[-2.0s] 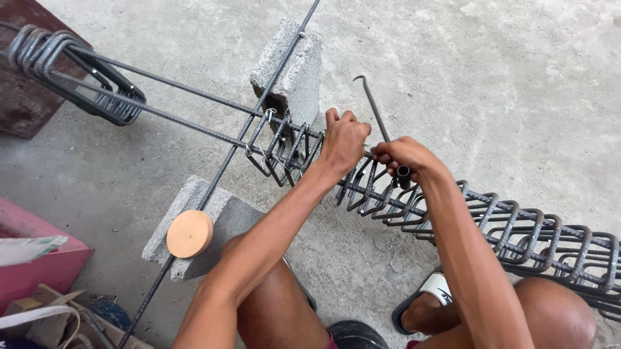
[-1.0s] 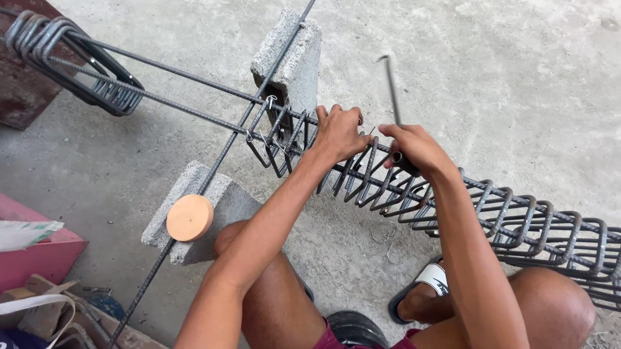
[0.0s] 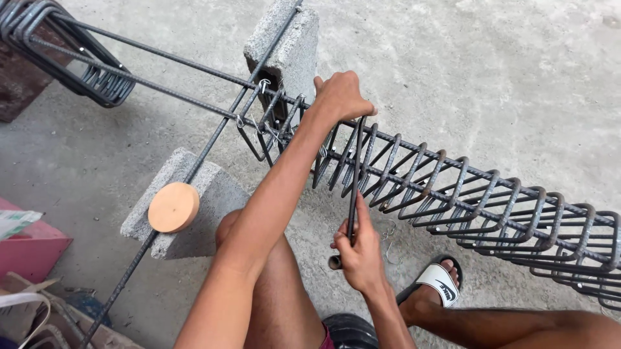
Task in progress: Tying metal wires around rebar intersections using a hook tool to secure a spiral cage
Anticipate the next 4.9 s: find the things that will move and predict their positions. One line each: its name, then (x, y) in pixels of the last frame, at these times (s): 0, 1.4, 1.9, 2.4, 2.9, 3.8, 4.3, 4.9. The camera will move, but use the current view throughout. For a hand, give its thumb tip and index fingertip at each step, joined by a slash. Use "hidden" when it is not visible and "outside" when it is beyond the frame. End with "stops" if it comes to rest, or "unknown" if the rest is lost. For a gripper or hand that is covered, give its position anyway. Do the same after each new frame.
metal hook tool with pipe handle: (354, 192) (346, 187) (342, 185) (347, 188) (351, 183) (381, 196) (399, 189) (395, 194)
left hand: (369, 112)/(357, 107) (359, 106)/(356, 104) (361, 105)/(357, 106) (360, 105)/(358, 106) (365, 105)/(356, 107) (343, 102)/(348, 107) (360, 104)/(357, 112) (367, 106)/(359, 116)
right hand: (342, 238)/(356, 192) (335, 222)/(348, 182) (329, 219)/(343, 181) (354, 220)/(343, 179) (344, 214)/(347, 176) (415, 235)/(377, 193) (484, 221)/(403, 186) (426, 262)/(399, 204)

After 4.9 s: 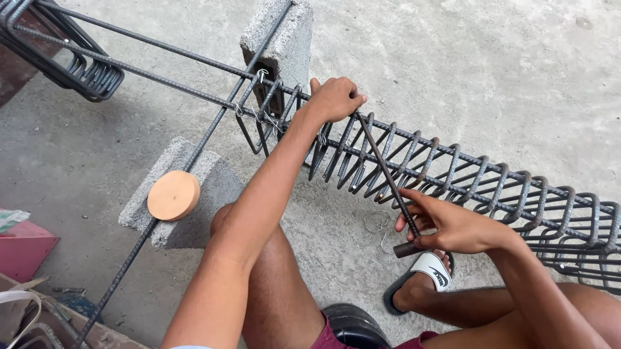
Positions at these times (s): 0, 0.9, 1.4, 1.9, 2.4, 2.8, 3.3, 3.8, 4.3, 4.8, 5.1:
metal hook tool with pipe handle: (390, 181) (386, 178) (399, 170) (408, 167) (399, 167) (388, 173) (395, 170) (405, 161) (373, 134) (400, 132) (412, 143)
left hand: (362, 98)/(354, 108) (360, 96)/(354, 104) (360, 96)/(354, 105) (354, 93)/(350, 99) (338, 91)/(343, 91) (336, 92)/(341, 92) (347, 96)/(341, 98) (353, 85)/(342, 94) (342, 132)/(340, 134) (342, 110)/(335, 112) (329, 96)/(319, 99)
right hand: (420, 246)/(394, 191) (389, 249)/(400, 187) (405, 240)/(411, 178) (440, 204)/(427, 180) (462, 196)/(418, 186) (441, 210)/(422, 219) (422, 212)/(417, 189) (411, 208)/(419, 180) (374, 171)/(376, 151) (401, 172)/(402, 149) (413, 184)/(426, 160)

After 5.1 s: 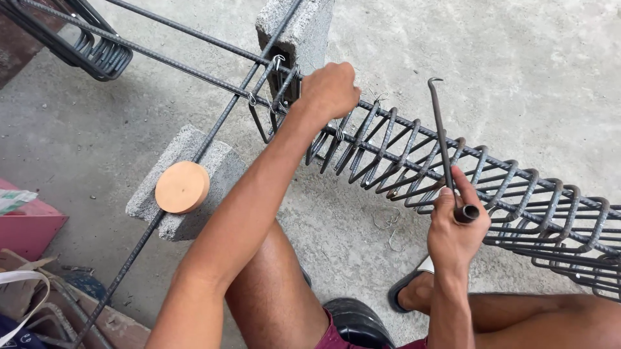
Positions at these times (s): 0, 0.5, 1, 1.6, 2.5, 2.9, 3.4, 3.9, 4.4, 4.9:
metal hook tool with pipe handle: (443, 147) (425, 153) (423, 157) (426, 159) (434, 155) (354, 174) (354, 166) (385, 146) (319, 161) (314, 122)
left hand: (354, 90)/(343, 92) (365, 129)/(354, 135) (370, 129)/(363, 122) (364, 93)/(349, 99) (286, 70)/(280, 77) (289, 71)/(284, 75) (291, 74)/(285, 79) (296, 82)/(290, 85) (294, 87)/(292, 91) (288, 86)/(288, 90)
right hand: (442, 191)/(457, 166) (430, 194)/(436, 171) (430, 198)/(435, 174) (428, 201)/(437, 178) (423, 198)/(442, 175) (373, 223)/(379, 190) (380, 221)/(374, 185) (393, 203)/(398, 169) (310, 212)/(324, 188) (298, 176)/(315, 155)

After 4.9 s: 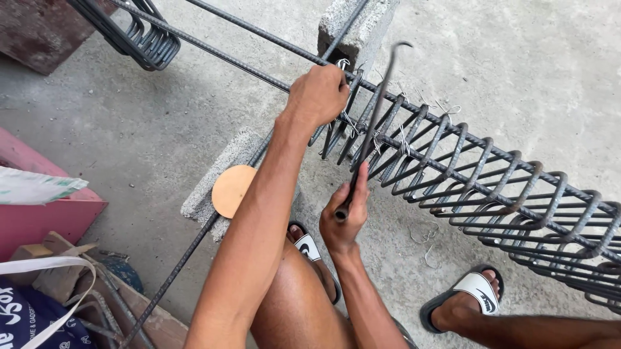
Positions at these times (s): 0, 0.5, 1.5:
metal hook tool with pipe handle: (371, 131) (370, 121) (444, 124)
right hand: (348, 185)/(368, 165) (345, 171)/(365, 154) (432, 191)/(451, 165)

